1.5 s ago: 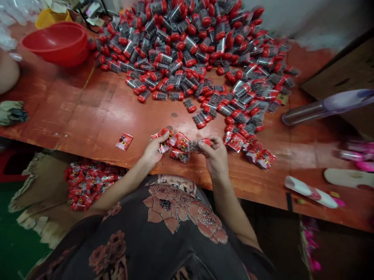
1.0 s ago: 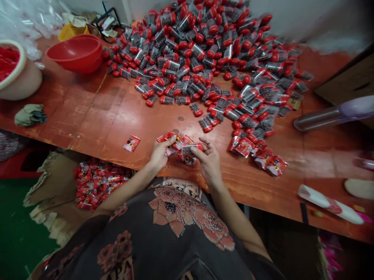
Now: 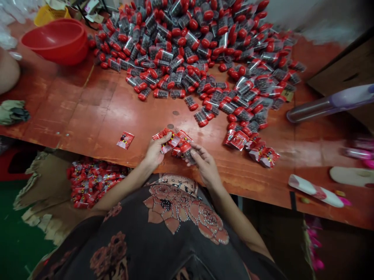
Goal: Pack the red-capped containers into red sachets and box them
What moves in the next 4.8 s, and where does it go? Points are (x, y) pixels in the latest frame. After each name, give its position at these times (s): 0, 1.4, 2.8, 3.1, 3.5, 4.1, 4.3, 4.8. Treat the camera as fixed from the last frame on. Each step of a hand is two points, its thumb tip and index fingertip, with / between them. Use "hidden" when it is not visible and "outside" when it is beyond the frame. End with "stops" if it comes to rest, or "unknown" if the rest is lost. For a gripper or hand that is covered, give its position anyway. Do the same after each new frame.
bunch of empty red sachets: (164, 140) (156, 140) (148, 153) (150, 155) (152, 152) (149, 152) (148, 149) (150, 153)
red-capped clear container: (188, 152) (176, 147) (166, 152) (168, 152) (169, 152) stops
red printed sachet: (177, 140) (163, 136) (159, 142) (161, 142) (160, 144) (163, 142) (164, 143) (160, 145)
left hand: (172, 133)/(168, 133) (173, 144)/(165, 138) (160, 151)/(155, 148) (163, 152)/(159, 150) (167, 153)/(162, 149) (160, 147)/(158, 146) (157, 145)/(155, 145) (154, 150)/(152, 152)
right hand: (191, 152)/(190, 145) (175, 151)/(182, 137) (168, 160)/(169, 147) (168, 158)/(171, 147) (167, 159)/(171, 145) (172, 156)/(173, 144) (173, 156)/(173, 145) (175, 158)/(174, 146)

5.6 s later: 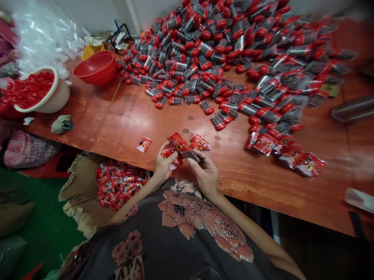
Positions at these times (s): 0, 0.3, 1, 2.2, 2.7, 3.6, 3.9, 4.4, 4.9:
bunch of empty red sachets: (169, 153) (170, 151) (172, 148) (176, 152) (181, 141) (174, 141) (183, 138) (183, 135) (177, 135)
red-capped clear container: (217, 123) (217, 123) (217, 123) (217, 123) (217, 123) (217, 123) (217, 123) (217, 123) (208, 129)
red printed sachet: (179, 144) (178, 144) (179, 145) (196, 159) (192, 146) (193, 157) stops
left hand: (178, 152)/(172, 143) (181, 151)/(177, 143) (189, 152)/(178, 145) (181, 152)/(177, 144) (194, 140)/(190, 132) (180, 137)/(177, 130) (192, 135)/(189, 131) (191, 132)/(187, 130) (182, 128)/(181, 129)
right hand: (190, 160)/(192, 151) (190, 161)/(190, 150) (188, 158)/(192, 146) (203, 152)/(202, 144) (195, 156)/(197, 140) (197, 151)/(198, 143) (192, 140)/(191, 134) (207, 129)/(200, 124) (210, 132)/(208, 129)

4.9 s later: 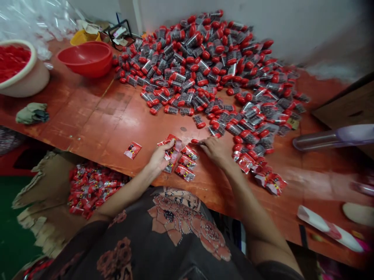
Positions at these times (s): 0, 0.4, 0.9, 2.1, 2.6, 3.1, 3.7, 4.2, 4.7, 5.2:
red-capped clear container: (199, 142) (187, 150) (185, 153) (186, 155) (186, 153) (187, 155) (189, 155) (189, 155) (185, 159) hidden
red printed sachet: hidden hidden hidden (175, 145) (178, 142) (177, 147) (182, 146) (184, 146) (179, 151) (180, 153)
left hand: (176, 140)/(175, 141) (177, 140)/(174, 141) (178, 144)/(173, 142) (181, 148)/(174, 146) (184, 153)/(177, 144) (185, 155)/(179, 148) (180, 148)/(175, 143) (181, 155)/(176, 144) (182, 155)/(175, 145) (183, 157)/(175, 148)
right hand: (201, 146)/(199, 142) (191, 156)/(188, 148) (190, 158)/(187, 148) (192, 163)/(189, 151) (190, 161)/(190, 148) (186, 161)/(187, 148) (190, 158)/(190, 151) (188, 161)/(191, 147) (183, 165)/(187, 149) (182, 164)/(184, 158)

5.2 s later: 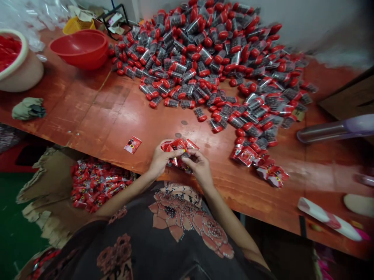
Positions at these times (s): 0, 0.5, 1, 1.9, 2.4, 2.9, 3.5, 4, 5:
bunch of empty red sachets: (168, 147) (167, 142) (173, 153) (174, 142) (176, 147) (167, 136) (162, 135) (161, 135) (164, 140)
red-capped clear container: (200, 114) (200, 114) (200, 114) (200, 114) (200, 114) (200, 114) (189, 121) (179, 141) (181, 141)
red printed sachet: (181, 147) (185, 152) (184, 143) hidden hidden (186, 156) (186, 156) hidden hidden
left hand: (184, 151)/(176, 142) (177, 142)/(171, 137) (174, 136)/(177, 140) (171, 134)/(177, 132) (176, 135)/(178, 136) (176, 131)/(175, 134) (165, 127)/(165, 131) (168, 128)/(168, 134) (179, 141)/(173, 146)
right hand: (182, 158)/(185, 152) (183, 155)/(185, 142) (193, 139)/(190, 138) (182, 147)/(178, 139) (186, 148)/(179, 144) (180, 132)/(180, 120) (190, 124)/(187, 121) (178, 143)/(174, 137) (184, 148)/(184, 134)

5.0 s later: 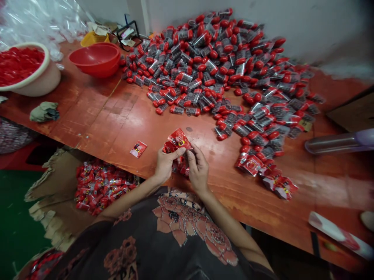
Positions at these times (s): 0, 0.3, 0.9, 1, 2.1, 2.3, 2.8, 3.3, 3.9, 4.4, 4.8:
bunch of empty red sachets: (170, 146) (171, 152) (168, 146) (169, 148) (167, 147) (168, 148) (166, 149) (164, 150) (165, 153) (168, 152) (164, 148)
red-capped clear container: (187, 148) (189, 149) hidden hidden (184, 155) (187, 155) (188, 155) (188, 155) (186, 156) (184, 156) (182, 158)
red printed sachet: (179, 140) (181, 141) (178, 140) (179, 142) (176, 145) (177, 143) (182, 143) (182, 143) (179, 145) (175, 147) (172, 146)
left hand: (185, 148)/(179, 152) (186, 150)/(181, 153) (182, 147)/(175, 150) (185, 149)/(177, 151) (184, 153)/(180, 147) (184, 151)/(179, 155) (180, 148)/(179, 150) (175, 148)/(175, 150) (177, 151)/(174, 152) (183, 154)/(178, 157) (180, 152)/(174, 155)
right hand: (190, 154)/(190, 141) (191, 154)/(191, 141) (189, 155)/(188, 144) (189, 155)/(190, 143) (183, 161)/(185, 147) (187, 159)/(188, 150) (190, 158)/(192, 147) (191, 159)/(192, 147) (189, 158)/(189, 147) (185, 159)/(189, 146) (180, 163)/(184, 148)

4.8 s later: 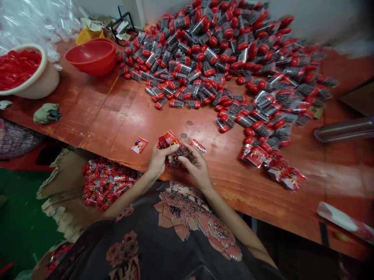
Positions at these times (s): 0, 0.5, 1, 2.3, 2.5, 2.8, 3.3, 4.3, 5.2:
bunch of empty red sachets: (164, 143) (168, 148) (170, 149) (178, 137) (178, 137) (175, 137) (172, 143) (170, 144) (169, 144)
red-capped clear container: (223, 125) (223, 125) (223, 125) (223, 125) (223, 125) (214, 126) (209, 135) (190, 149) (189, 152)
red printed sachet: (172, 141) (181, 149) (186, 155) (192, 152) (193, 151) (193, 151) (193, 151) hidden hidden
left hand: (180, 146)/(174, 150) (181, 149)/(177, 154) (172, 137)/(175, 138) (186, 134)/(186, 134) (186, 133)/(184, 133) (184, 135)/(180, 134) (180, 139)/(177, 138) (178, 136)/(176, 134) (182, 141)/(177, 141)
right hand: (181, 157)/(184, 142) (185, 156)/(185, 148) (185, 158)/(187, 148) (188, 136)/(187, 135) (211, 126)/(207, 124) (210, 130)/(210, 127) (213, 133)/(205, 128) (189, 153)/(186, 143) (189, 154)/(189, 147)

